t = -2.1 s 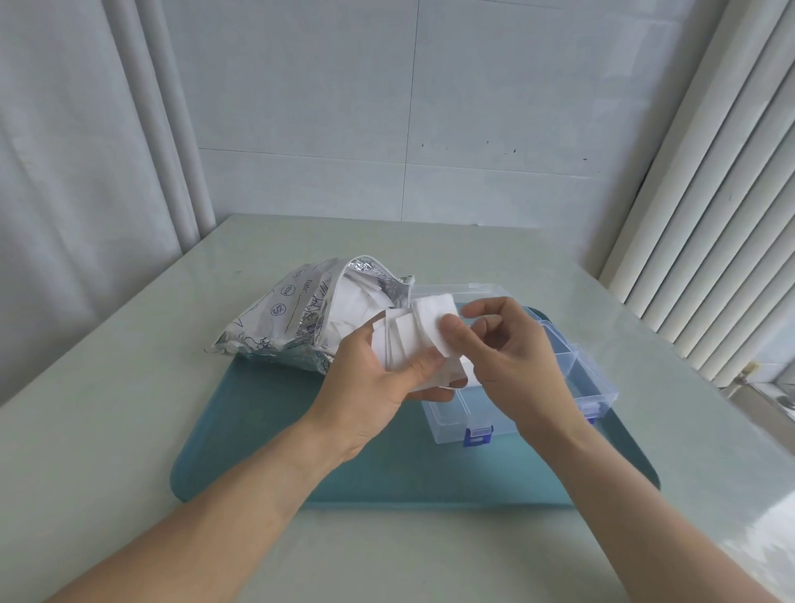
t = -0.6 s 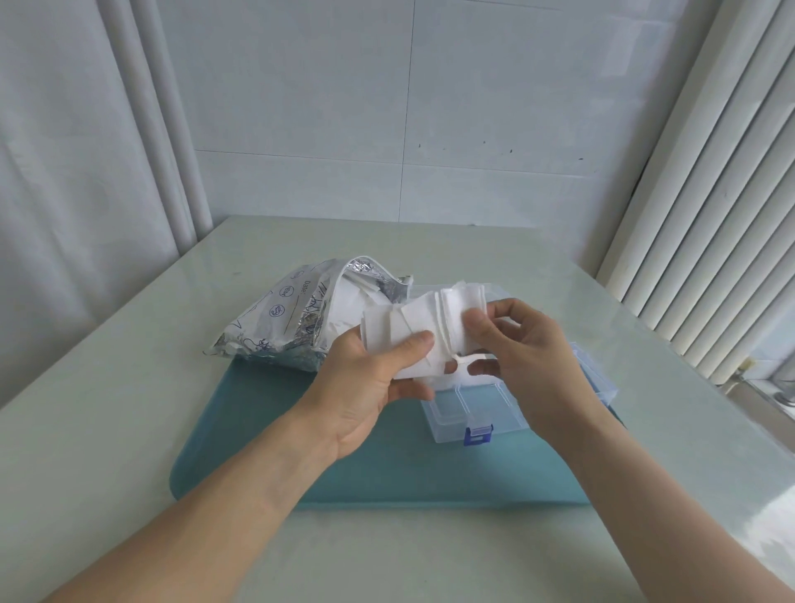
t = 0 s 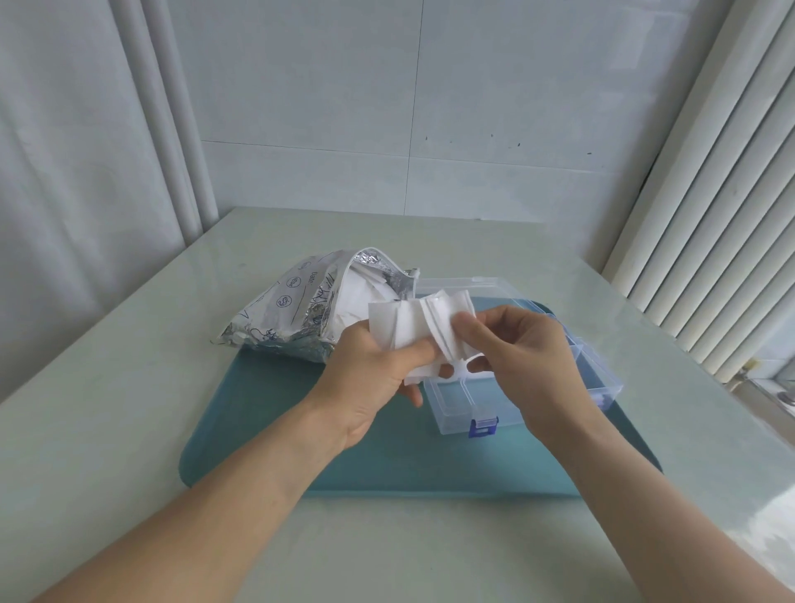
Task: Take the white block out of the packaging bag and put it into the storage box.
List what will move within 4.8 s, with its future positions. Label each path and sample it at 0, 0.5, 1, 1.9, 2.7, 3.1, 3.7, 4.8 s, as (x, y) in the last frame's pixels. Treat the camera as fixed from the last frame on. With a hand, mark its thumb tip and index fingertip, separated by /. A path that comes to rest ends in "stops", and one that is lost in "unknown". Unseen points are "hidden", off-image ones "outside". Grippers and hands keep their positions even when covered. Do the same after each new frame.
stack of white square pads: (429, 328) (439, 319) (425, 327) (426, 319) (433, 313) (437, 317) (470, 311) (447, 322)
left hand: (449, 343)/(447, 330) (429, 328)/(434, 329) (437, 326)/(444, 327) (437, 333)/(432, 310) (420, 313)/(445, 300) (422, 316)/(442, 307) (416, 314)/(420, 310) (421, 305)/(416, 323)
right hand: (460, 315)/(460, 334) (484, 295)/(480, 313) (450, 316)/(451, 323) (443, 319)/(445, 332) (456, 306)/(450, 316) (454, 312)/(457, 327) (478, 315)/(492, 311) (456, 322)/(467, 323)

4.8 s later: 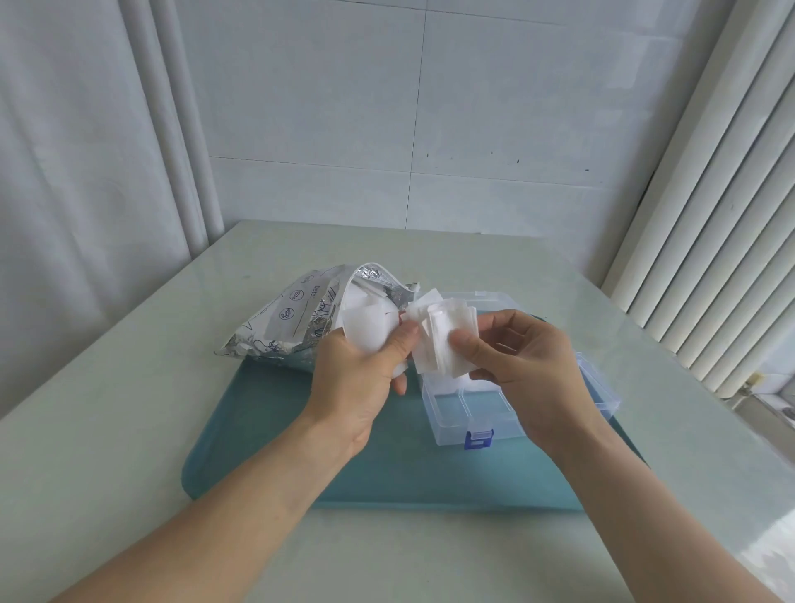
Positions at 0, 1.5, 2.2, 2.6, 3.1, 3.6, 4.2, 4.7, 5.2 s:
stack of white square pads: (445, 336) (437, 345) (481, 342) (479, 367) (480, 375) stops
small stack of white square pads: (373, 328) (382, 333) (393, 336) (393, 340) (424, 370) (416, 358) (406, 348) (434, 370) (431, 367)
left hand: (419, 319)/(414, 336) (417, 341)/(429, 347) (433, 349)/(430, 362) (429, 349)/(431, 362) (438, 372)/(441, 374) (437, 368)/(444, 363) (459, 384)/(462, 368) (421, 339)/(443, 366) (429, 335)/(464, 363)
right hand: (454, 336)/(464, 336) (446, 346)/(438, 314) (470, 330)/(487, 325) (460, 353)/(481, 341) (471, 364)/(500, 346) (475, 364)/(458, 355) (408, 352)/(412, 343) (445, 364)/(451, 342) (431, 344)/(449, 326)

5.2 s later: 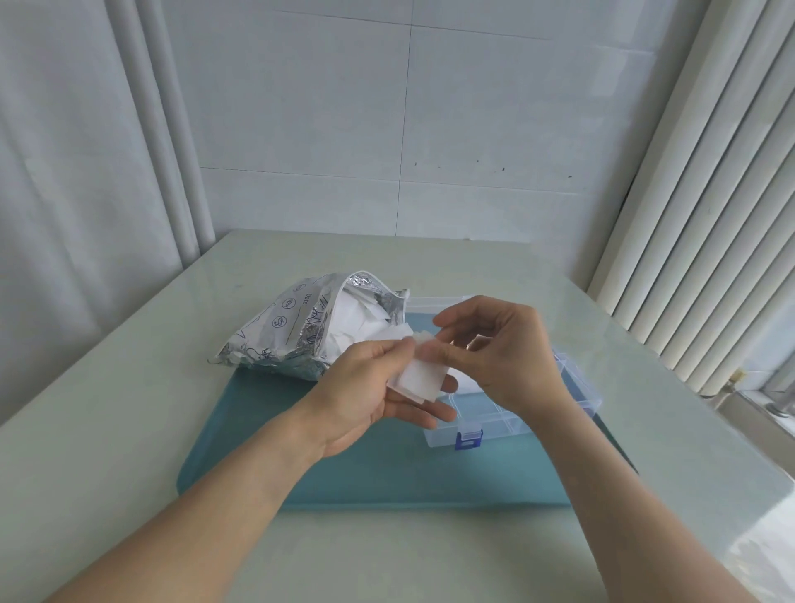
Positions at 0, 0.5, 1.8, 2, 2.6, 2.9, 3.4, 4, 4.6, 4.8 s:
small stack of white square pads: (420, 370) (398, 366) (469, 359) (469, 362) (462, 360) hidden hidden hidden hidden hidden
left hand: (418, 339)/(453, 366) (432, 369)/(438, 365) (430, 385)/(438, 362) (430, 385)/(436, 362) (334, 302)/(336, 284) (344, 308)/(322, 288) (322, 304)/(329, 298) (317, 303)/(327, 303) stops
right hand: (420, 348)/(437, 330) (420, 337)/(400, 336) (466, 360)/(472, 339) (471, 361)/(487, 341) (423, 310)/(426, 309) (381, 361)/(389, 321) (377, 322)/(391, 325) (325, 315)/(337, 305) (336, 326)/(341, 300) (345, 322)/(349, 319)

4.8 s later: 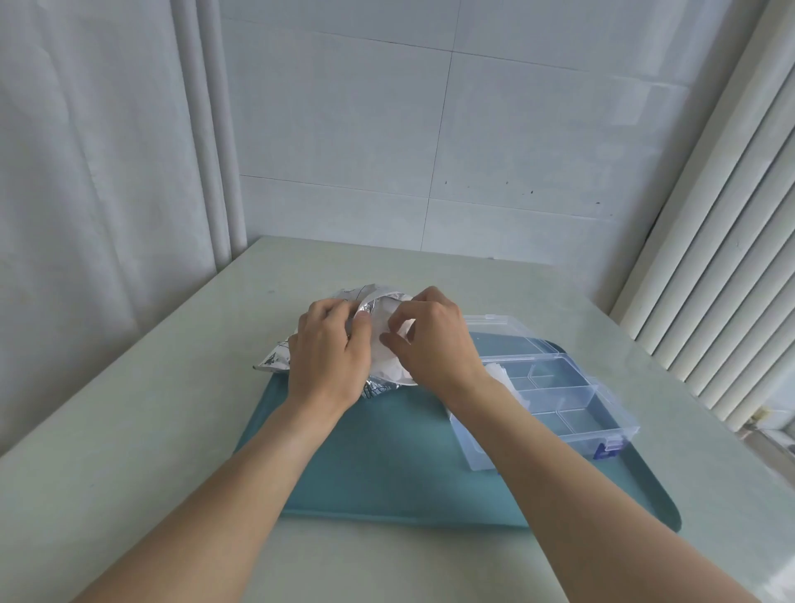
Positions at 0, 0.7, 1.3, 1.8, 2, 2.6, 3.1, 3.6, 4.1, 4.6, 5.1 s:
bunch of white square pads: hidden (401, 330) (422, 328) (480, 325) (523, 341) (502, 408) (468, 380) (461, 364) (463, 368) (444, 354) (457, 359)
left hand: (360, 312)/(364, 318) (374, 319)/(360, 305) (379, 313)/(362, 299) (383, 327)/(391, 303) (419, 348)/(427, 313) (482, 361)/(485, 364) (456, 377)/(463, 365) (436, 370)/(445, 356) (457, 378)/(454, 357) (446, 360)/(434, 340) (461, 359)/(452, 336)
right hand: (384, 335)/(388, 332) (400, 334)/(392, 324) (428, 319)/(424, 314) (487, 320)/(487, 306) (525, 333)/(522, 316) (518, 400)/(511, 394) (480, 397)/(482, 382) (508, 353)/(504, 330) (496, 346)/(482, 334) (483, 344)/(480, 358) (475, 348)/(492, 359)

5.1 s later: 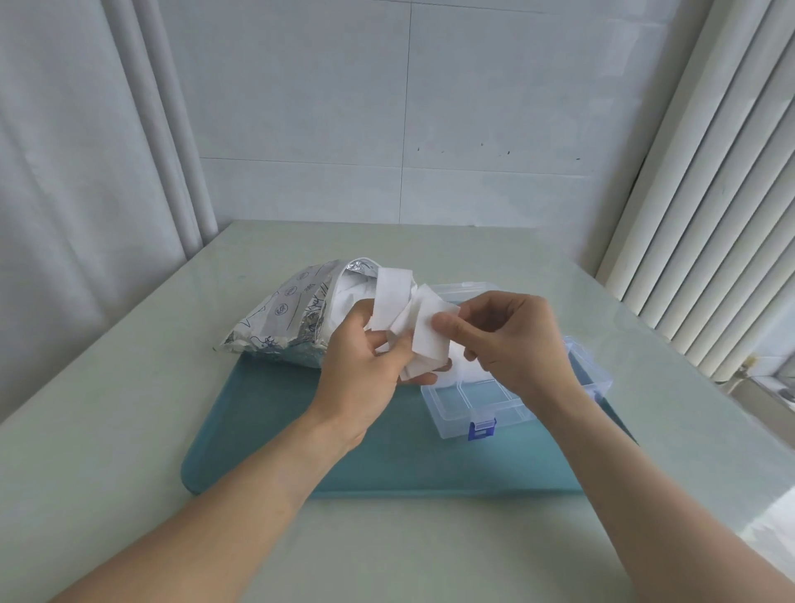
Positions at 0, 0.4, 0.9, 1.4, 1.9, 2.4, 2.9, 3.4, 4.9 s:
bunch of white square pads: (419, 328) (423, 337) (439, 349) (439, 374) (419, 360) (424, 354) (409, 377) (408, 373) (401, 359)
left hand: (421, 328)/(412, 305) (397, 319)/(411, 316) (437, 355)/(444, 340) (428, 326)/(444, 322) (427, 338)/(423, 304) (447, 350)/(433, 314) (451, 357)/(452, 350) (454, 362)/(451, 340) (445, 376)/(448, 358)
right hand: (435, 316)/(455, 325) (443, 321)/(451, 322) (446, 317)/(441, 326) (435, 356)/(454, 347) (408, 392)/(394, 318) (390, 396)/(396, 320) (393, 432)/(386, 322) (388, 442)/(384, 314) (392, 423)/(383, 337)

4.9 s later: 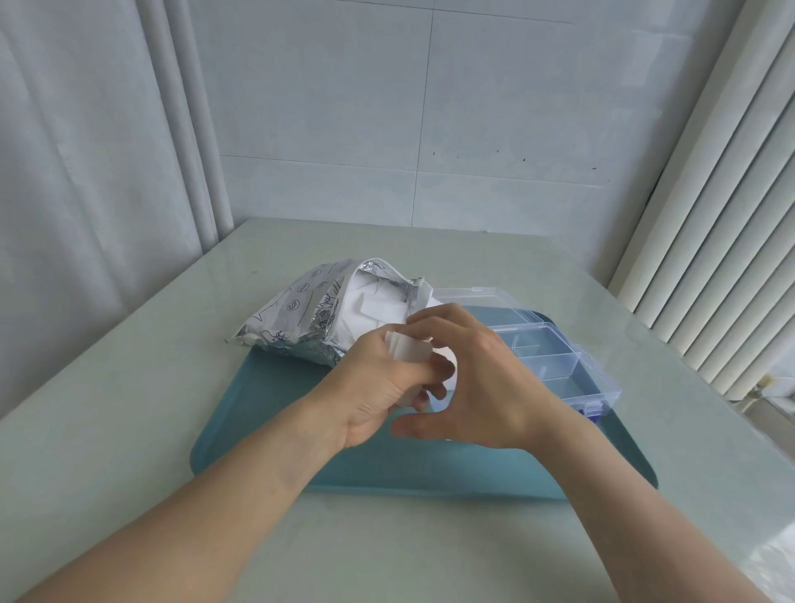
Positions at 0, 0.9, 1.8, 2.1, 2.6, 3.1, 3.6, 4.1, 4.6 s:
bunch of white square pads: (410, 357) (504, 314) (482, 359) stops
single white square pad: (445, 316) (445, 316) (445, 316) (443, 312) (476, 332) (476, 351) (474, 347) hidden hidden
single white square pad: hidden hidden hidden hidden (436, 323) (436, 323) (444, 325) (477, 326) (474, 356)
right hand: (398, 422)/(392, 336) (509, 303)/(505, 297) (480, 348)/(497, 356) (445, 313)/(450, 311) (481, 330)/(498, 345) (466, 362)/(510, 353) (428, 331)/(442, 319) (472, 321)/(498, 338) (463, 351)/(509, 352)

